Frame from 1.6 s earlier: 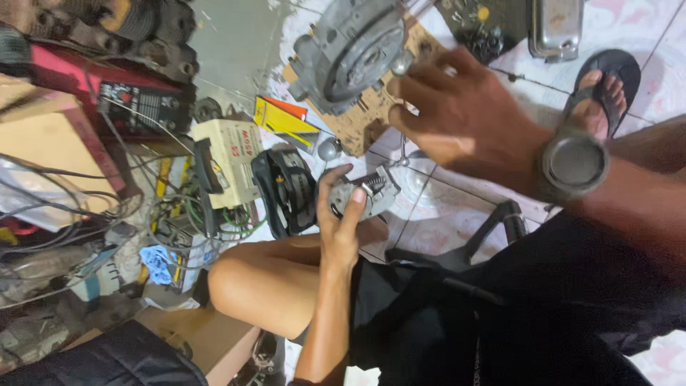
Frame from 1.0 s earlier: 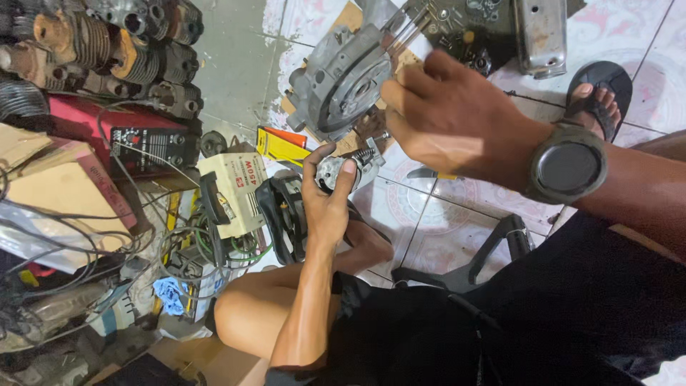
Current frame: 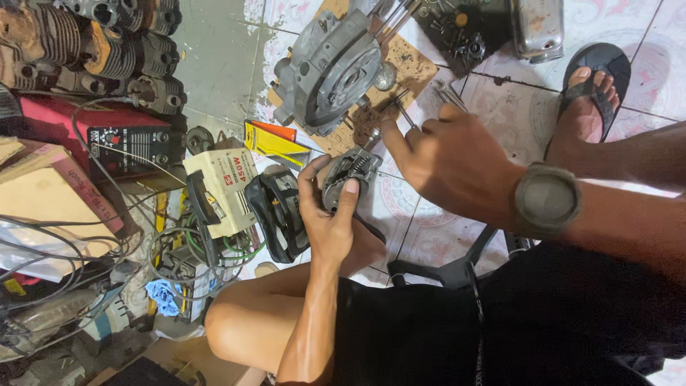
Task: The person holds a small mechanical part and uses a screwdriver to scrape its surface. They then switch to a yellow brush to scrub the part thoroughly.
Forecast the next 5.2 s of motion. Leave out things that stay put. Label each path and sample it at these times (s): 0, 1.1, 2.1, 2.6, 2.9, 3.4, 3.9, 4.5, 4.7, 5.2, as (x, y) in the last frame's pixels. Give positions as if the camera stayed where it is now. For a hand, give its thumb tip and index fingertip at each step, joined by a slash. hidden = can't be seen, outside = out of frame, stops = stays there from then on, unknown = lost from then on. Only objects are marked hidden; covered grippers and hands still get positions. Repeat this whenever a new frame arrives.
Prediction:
small gray metal mechanical part with spring: (350, 178) (359, 192) (352, 185) (349, 183) (356, 185) (359, 191) (362, 192) stops
thin metal screwdriver: (382, 133) (391, 171) (387, 161) (379, 143) (388, 146) (384, 150) (388, 159) (406, 154) (404, 156) (407, 162)
left hand: (351, 184)/(328, 161) (364, 197)/(347, 161) (368, 188)/(333, 162) (360, 184)/(323, 162) (360, 188)/(332, 161) (357, 187)/(343, 160) (362, 190)/(345, 163) stops
right hand: (409, 147)/(392, 120) (392, 148)/(406, 154) (405, 152)/(419, 150) (405, 157)/(405, 140) (399, 152)/(394, 152) (386, 162)/(393, 158) (388, 157)/(403, 162) (389, 154)/(400, 171) (392, 163)/(390, 163) (395, 169)/(390, 169)

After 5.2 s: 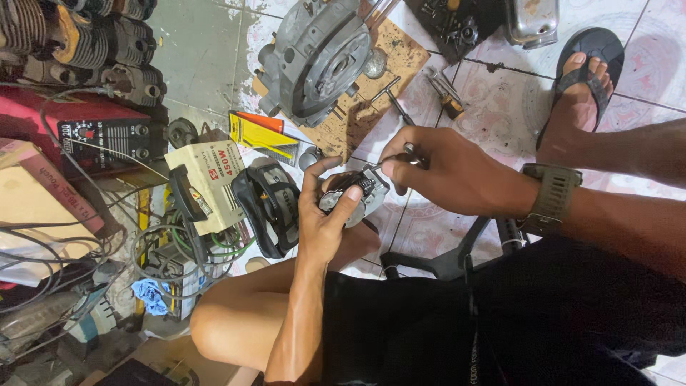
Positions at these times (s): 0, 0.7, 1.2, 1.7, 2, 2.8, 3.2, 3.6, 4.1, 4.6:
small gray metal mechanical part with spring: (355, 194) (353, 196) (352, 196) (346, 191) (338, 178) (334, 164) (337, 170) (334, 173) (331, 194) (329, 182)
thin metal screwdriver: (399, 158) (394, 160) (391, 160) (415, 131) (448, 61) (460, 61) (462, 62) (470, 71) stops
yellow brush: hidden hidden hidden hidden (468, 147) (468, 147) (468, 147) (468, 147) (461, 129) (393, 129)
left hand: (355, 191)/(338, 162) (352, 193)/(338, 163) (351, 192)/(337, 163) (340, 180)/(332, 160) (332, 170)/(331, 156) (324, 157)/(325, 145) (326, 162)/(327, 149) (320, 161)/(327, 149) (298, 174)/(319, 166) (298, 173)/(318, 150)
right hand: (386, 166)/(381, 165) (385, 166)/(374, 163) (397, 167)/(380, 158) (402, 135)/(403, 120) (451, 66)/(454, 61) (474, 71)/(470, 61) (472, 74)/(471, 56) (454, 142)/(470, 135) (445, 140)/(454, 123) (408, 109)/(403, 101)

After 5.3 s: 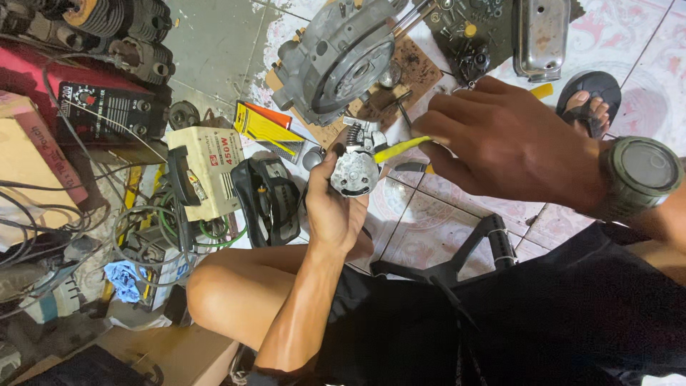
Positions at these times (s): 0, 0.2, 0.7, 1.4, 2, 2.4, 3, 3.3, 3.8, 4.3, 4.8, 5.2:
yellow brush: (463, 124) (459, 125) (462, 129) (453, 143) (450, 140) (454, 129) (451, 126) (459, 121) (451, 110) (460, 110) (449, 126) (450, 110)
left hand: (332, 155)/(353, 129) (333, 156)/(353, 132) (331, 156)/(361, 141) (333, 153)/(358, 146) (331, 156)/(358, 148) (332, 158)/(358, 145) (332, 158)/(356, 144) (337, 156)/(353, 154) (374, 182)/(337, 143) (374, 178)/(337, 148) (389, 177)/(354, 144) (385, 172)/(346, 140)
right hand: (419, 149)/(422, 134) (418, 150)/(422, 137) (419, 151)/(429, 149) (413, 169)/(402, 165) (412, 168)/(409, 165) (418, 157)/(418, 158) (409, 140)/(432, 154) (420, 144)/(425, 142) (428, 134)/(408, 121) (415, 141)/(430, 139) (407, 163)/(418, 162) (407, 141)/(425, 140)

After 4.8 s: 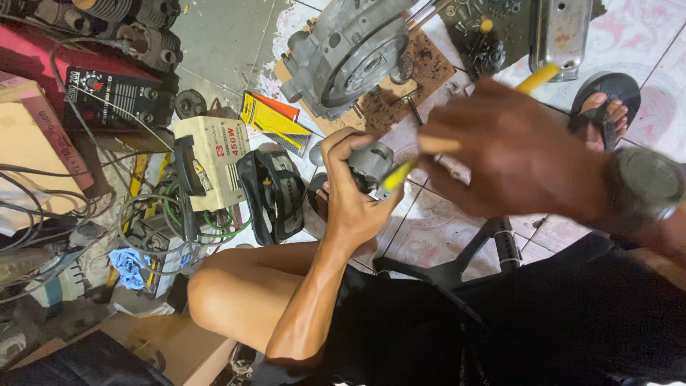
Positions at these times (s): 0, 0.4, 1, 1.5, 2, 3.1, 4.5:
small gray metal mechanical part with spring: (371, 168) (367, 166) (363, 167) (362, 169) (357, 167) stops
yellow brush: (472, 127) (475, 110) (468, 112) (445, 147) (459, 113) (457, 135) (451, 164)
left hand: (400, 175)/(366, 141) (397, 170)/(359, 136) (393, 172)/(355, 138) (394, 177)/(352, 141) (388, 172)/(347, 141) stops
right hand: (421, 162)/(433, 161) (422, 140)/(442, 139) (417, 136)/(431, 137) (398, 180)/(417, 179) (411, 142)/(421, 139) (409, 170)/(409, 169) (406, 177)/(417, 180)

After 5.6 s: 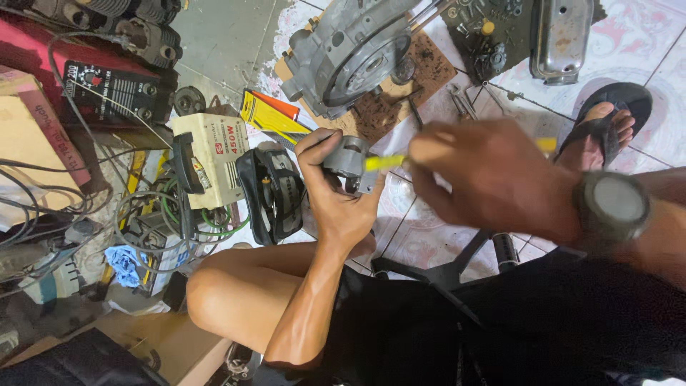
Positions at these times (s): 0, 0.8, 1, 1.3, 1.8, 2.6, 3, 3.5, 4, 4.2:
small gray metal mechanical part with spring: (349, 163) (348, 165) (348, 165) (349, 165) (350, 165) (349, 166) (349, 166) (355, 170) (365, 177) (373, 181)
yellow brush: (461, 154) (464, 153) (454, 174) (453, 172) (463, 155) (465, 151) (458, 166) (463, 122) stops
left hand: (381, 167)/(338, 138) (381, 168)/(336, 143) (389, 170)/(336, 143) (387, 173)/(336, 144) (384, 170)/(338, 143) (385, 168)/(336, 143) (386, 172)/(338, 144) (390, 173)/(344, 144) (395, 182)/(358, 151) (403, 185)/(368, 156)
right hand: (422, 167)/(425, 172) (428, 162)/(433, 175) (411, 184)/(422, 187) (413, 178)/(425, 187) (423, 166)/(434, 176) (422, 155)/(441, 167) (417, 175)/(423, 182) (415, 153)/(428, 149) (422, 154)/(432, 159) (417, 162)/(434, 165)

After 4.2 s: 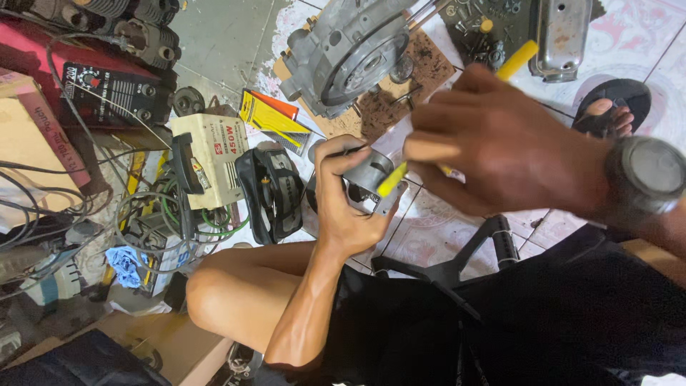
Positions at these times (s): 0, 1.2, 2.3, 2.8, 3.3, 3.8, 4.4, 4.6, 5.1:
small gray metal mechanical part with spring: (371, 179) (374, 185) (371, 187) (378, 192) (367, 196) (372, 178) stops
yellow brush: (458, 119) (454, 114) (440, 133) (452, 112) (460, 104) (468, 101) (469, 102) (472, 96) (468, 110)
left hand: (400, 183)/(365, 153) (404, 191)/(367, 156) (400, 188)/(365, 158) (406, 192)/(372, 158) (403, 207)/(359, 166) (378, 215)/(355, 145) (371, 206)/(356, 134) (370, 208)/(355, 136) (364, 197)/(356, 136)
right hand: (414, 159)/(431, 162) (417, 157)/(424, 162) (397, 171)/(417, 177) (408, 153)/(413, 155) (413, 148)/(429, 137) (417, 138)/(427, 130) (414, 139)/(430, 125) (418, 128)/(432, 119) (422, 144)/(415, 119)

